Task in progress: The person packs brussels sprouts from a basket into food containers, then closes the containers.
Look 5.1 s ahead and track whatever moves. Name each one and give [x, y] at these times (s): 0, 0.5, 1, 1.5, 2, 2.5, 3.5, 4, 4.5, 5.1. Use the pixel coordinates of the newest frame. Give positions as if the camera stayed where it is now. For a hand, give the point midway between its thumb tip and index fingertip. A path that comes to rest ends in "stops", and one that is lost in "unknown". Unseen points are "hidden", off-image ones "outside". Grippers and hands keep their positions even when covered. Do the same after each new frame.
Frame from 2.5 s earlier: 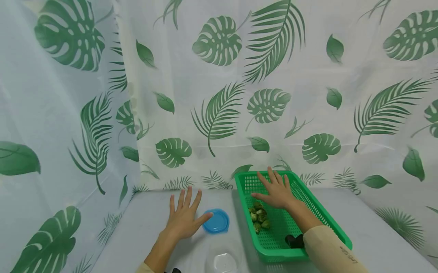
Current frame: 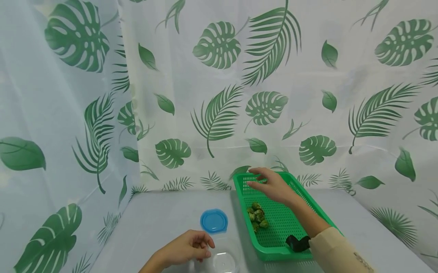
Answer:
green brussels sprout: [256, 206] [256, 206] [256, 206] [256, 206] [256, 206] [256, 205] [249, 184] [241, 191] [239, 197] [229, 209]
right hand: [255, 177] [260, 185] [259, 194] [259, 201] [260, 203] [262, 203] [257, 181] [250, 189] [248, 195] [238, 207]

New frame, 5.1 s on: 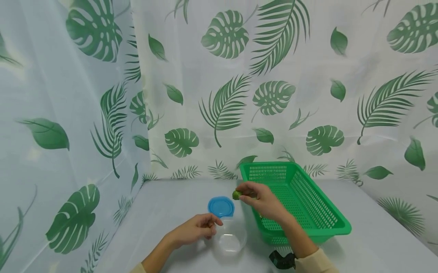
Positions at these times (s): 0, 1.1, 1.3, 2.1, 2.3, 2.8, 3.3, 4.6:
green brussels sprout: [236, 195] [227, 218] [224, 220] [222, 226] [222, 229] [221, 231] [220, 233] [221, 237]
right hand: [244, 194] [234, 217] [232, 219] [230, 228] [230, 230] [229, 232] [228, 233] [229, 217]

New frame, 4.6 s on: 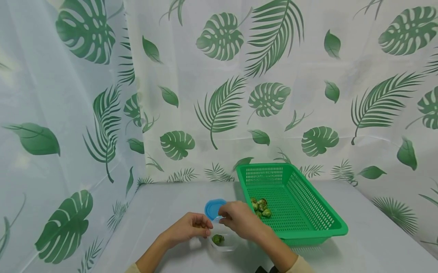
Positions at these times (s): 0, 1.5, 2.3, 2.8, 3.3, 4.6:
right hand: [226, 220] [248, 176] [255, 171] [258, 172] [258, 176] [261, 193]

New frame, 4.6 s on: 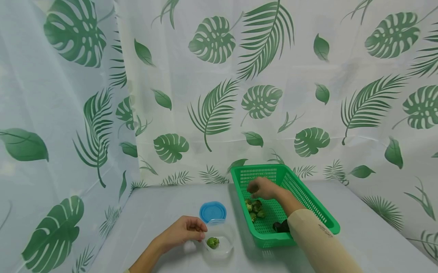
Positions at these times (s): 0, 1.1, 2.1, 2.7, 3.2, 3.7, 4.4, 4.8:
pale green brussels sprout: [257, 205] [257, 205] [257, 203] [256, 201] [254, 198] [252, 189] [248, 179] [247, 172]
right hand: [255, 194] [259, 201] [263, 202] [262, 199] [261, 196] [258, 188] [257, 179] [256, 173]

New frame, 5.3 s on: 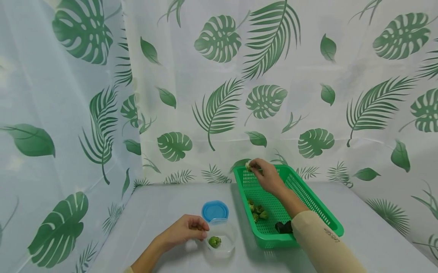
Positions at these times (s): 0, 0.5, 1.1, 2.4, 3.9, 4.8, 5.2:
pale green brussels sprout: [248, 165] [241, 159] [235, 159] [231, 183] [220, 206] [218, 218] [217, 225]
right hand: [256, 167] [250, 161] [245, 160] [240, 184] [229, 207] [227, 217] [225, 224]

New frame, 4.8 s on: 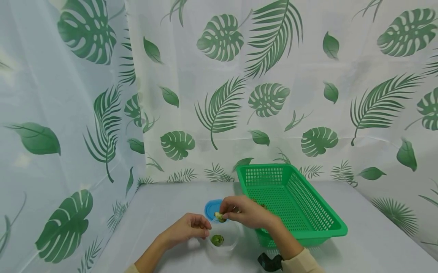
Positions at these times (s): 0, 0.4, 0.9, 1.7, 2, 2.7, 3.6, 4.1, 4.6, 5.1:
pale green brussels sprout: [220, 217] [220, 224] [220, 235] [219, 241] stops
right hand: [229, 215] [228, 223] [228, 232] [227, 239] [226, 241] [226, 241] [224, 237] [224, 223] [229, 203] [235, 192]

